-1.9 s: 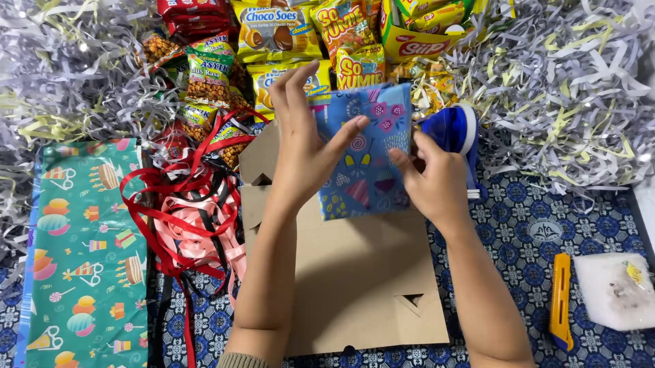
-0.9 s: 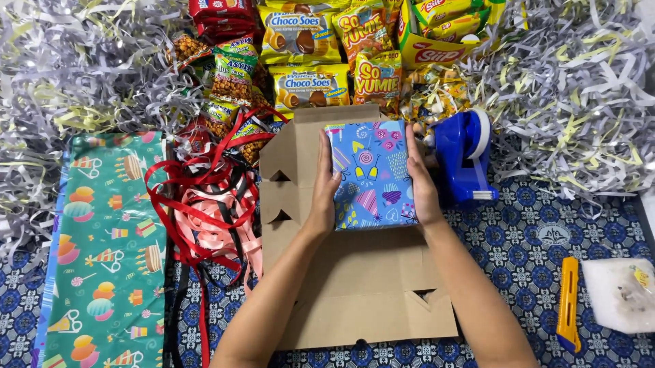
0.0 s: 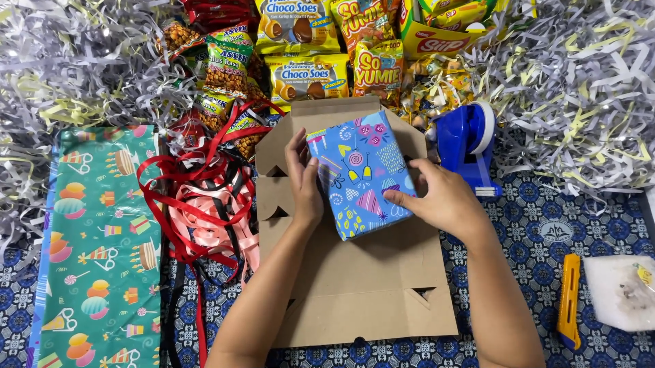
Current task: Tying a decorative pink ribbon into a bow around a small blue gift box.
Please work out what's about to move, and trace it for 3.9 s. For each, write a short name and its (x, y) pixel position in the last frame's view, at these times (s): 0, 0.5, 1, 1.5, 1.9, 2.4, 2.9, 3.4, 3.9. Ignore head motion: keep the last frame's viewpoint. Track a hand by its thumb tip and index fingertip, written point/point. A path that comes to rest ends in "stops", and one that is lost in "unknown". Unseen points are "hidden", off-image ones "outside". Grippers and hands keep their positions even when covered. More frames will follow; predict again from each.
small blue wrapped gift box: (363, 175) (357, 166) (366, 151) (372, 164) (373, 172) stops
left hand: (316, 159)/(302, 130) (290, 170)/(293, 152) (281, 166)/(283, 143) (288, 161)/(302, 142) (313, 155)/(309, 135) (344, 160)/(324, 122) (343, 159)/(325, 124) (329, 155)/(325, 122) (237, 143)/(232, 123)
right hand: (382, 194)/(409, 167) (410, 163)/(424, 133) (421, 157)/(433, 129) (416, 153)/(438, 126) (427, 149)/(419, 120) (417, 155)/(420, 121) (416, 155)/(419, 119) (434, 154)/(422, 123) (419, 150)/(415, 125)

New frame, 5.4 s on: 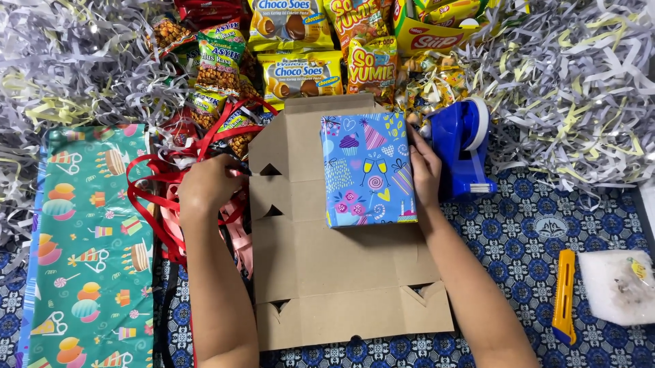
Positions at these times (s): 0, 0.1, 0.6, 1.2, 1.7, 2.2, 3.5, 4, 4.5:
red ribbon: (172, 182) (169, 178) (161, 178) (173, 175) (164, 179) (164, 179) (193, 170) (193, 177) (175, 185)
left hand: (241, 182)/(238, 168) (231, 177)/(225, 156) (212, 172)/(202, 161) (244, 169)/(247, 155) (227, 172)/(222, 157) (228, 178)/(233, 162) (211, 170)/(208, 159) (179, 171)/(183, 140) (162, 149)/(165, 143)

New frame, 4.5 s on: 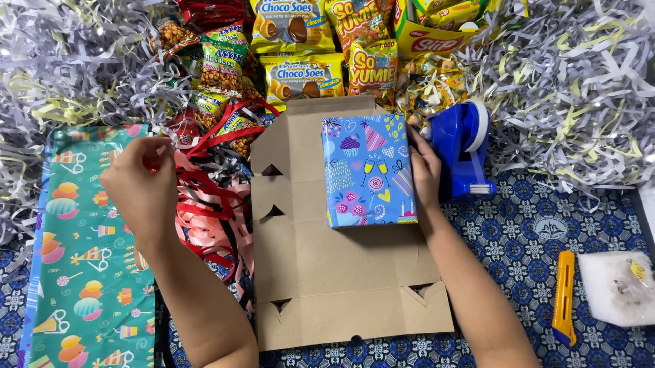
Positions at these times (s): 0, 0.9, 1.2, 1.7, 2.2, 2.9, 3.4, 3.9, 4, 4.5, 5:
small blue wrapped gift box: (369, 171) (369, 171) (369, 171) (369, 171) (369, 171) (369, 171) (369, 171) (369, 171) (369, 171) (368, 171) (401, 125)
pink ribbon: (179, 162) (260, 165) (309, 206) (360, 204) (379, 180) (386, 170) (373, 190) (364, 199) (363, 199) (361, 197) (352, 199)
left hand: (166, 149)/(169, 143) (263, 168)/(254, 144) (353, 205)/(357, 178) (358, 206)/(362, 186) (320, 194)/(324, 191) (271, 174)/(253, 189) (235, 165)/(210, 193) (247, 174)/(235, 183) (246, 175)/(236, 182) (251, 180)/(243, 184) (230, 180)/(221, 183)
right hand: (410, 148)/(408, 125) (409, 150)/(408, 126) (420, 157)/(421, 131) (389, 205)/(388, 202) (446, 168)/(442, 167) (523, 161)/(523, 159) (525, 200)/(521, 198) (414, 172)/(419, 164) (395, 171)/(412, 165) (395, 157)/(412, 189) (438, 138)/(431, 157)

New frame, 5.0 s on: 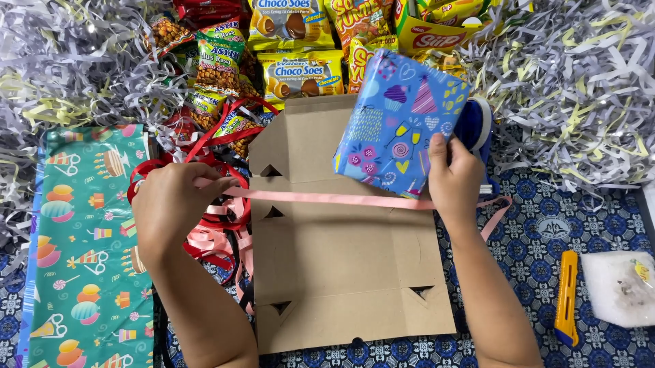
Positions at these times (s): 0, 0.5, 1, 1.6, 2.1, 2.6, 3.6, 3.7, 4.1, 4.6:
small blue wrapped gift box: (402, 123) (424, 118) (368, 202) stops
pink ribbon: (353, 199) (355, 206) (303, 200) (306, 202) (305, 200) (307, 200) (370, 179) (370, 177) (368, 188) (370, 182)
left hand: (228, 181)/(219, 184) (228, 179)/(217, 180) (226, 175)/(215, 176) (229, 180)/(201, 194) (216, 176)/(190, 182) (214, 170)/(174, 203) (358, 173)/(381, 172) (358, 180)/(375, 178) (369, 180)/(359, 167) (370, 175)/(374, 184)
right hand: (441, 136)/(433, 155) (470, 130)/(456, 158) (396, 188)/(413, 203) (439, 209)/(441, 197) (434, 208)/(442, 203) (423, 202)/(439, 197) (406, 174)/(393, 171) (407, 180)/(405, 169) (441, 183)/(437, 178) (414, 193)/(411, 189)

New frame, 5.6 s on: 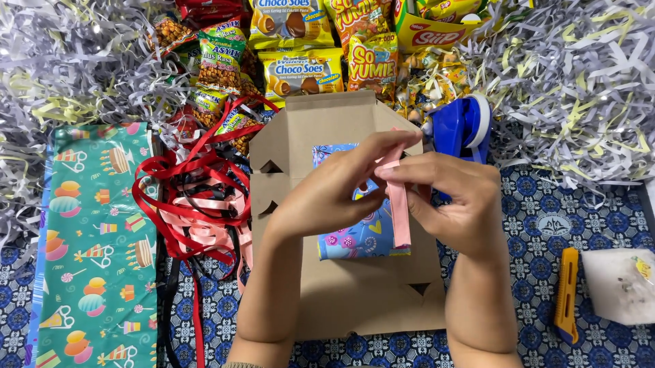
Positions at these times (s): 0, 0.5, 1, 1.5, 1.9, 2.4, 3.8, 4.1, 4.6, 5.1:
small blue wrapped gift box: (361, 200) (361, 200) (361, 200) (361, 200) (361, 200) (361, 200) (361, 200) (361, 200) (361, 200) (354, 180)
pink ribbon: (394, 179) (378, 166) (378, 166) (384, 181) (371, 186) (358, 175) (354, 167) (355, 166) (360, 168) (363, 174)
left hand: (374, 194)/(417, 138) (374, 142)/(401, 146) (365, 131)/(391, 129) (387, 168)/(413, 162) (372, 170)/(396, 176) (349, 175)/(359, 192) (290, 167)/(258, 133) (328, 172)/(325, 159) (312, 169)/(322, 165) (343, 174)/(325, 171)
right hand: (399, 177)/(388, 174) (404, 163)/(393, 132) (383, 210)/(392, 175) (382, 143)/(391, 134) (395, 167)/(394, 167) (403, 159)/(450, 186) (416, 177)/(415, 183) (392, 158)/(385, 145) (395, 167)/(396, 163) (382, 171)/(384, 169)

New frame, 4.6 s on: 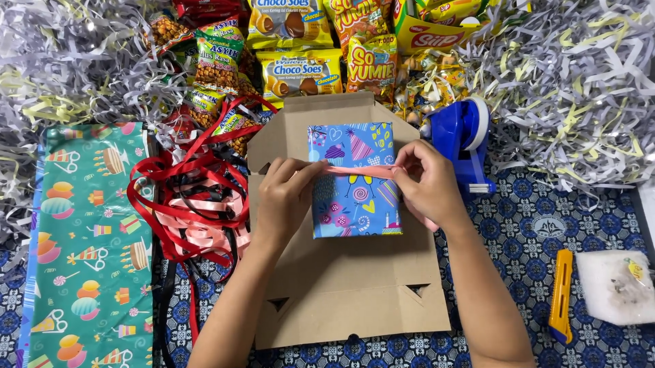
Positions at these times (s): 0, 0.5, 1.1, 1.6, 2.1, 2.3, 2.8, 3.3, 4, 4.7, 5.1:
pink ribbon: (360, 171) (364, 177) (370, 167) (376, 170) (373, 170) (372, 166) (365, 169) (346, 173) (343, 174) (346, 175) (347, 177)
left hand: (312, 171)/(322, 167) (344, 177)/(326, 174) (327, 169)/(351, 169) (334, 169)/(357, 169) (336, 169)/(357, 170) (335, 169)/(356, 170) (336, 170)/(355, 170) (324, 181)/(324, 180) (313, 186)/(313, 186) (317, 194)/(318, 201) (331, 199)/(324, 205)
right hand: (395, 170)/(396, 165) (383, 174)/(385, 172) (391, 160)/(395, 162) (411, 183)/(413, 185) (380, 195)/(386, 194) (378, 175)/(379, 174) (367, 156)/(363, 158) stops

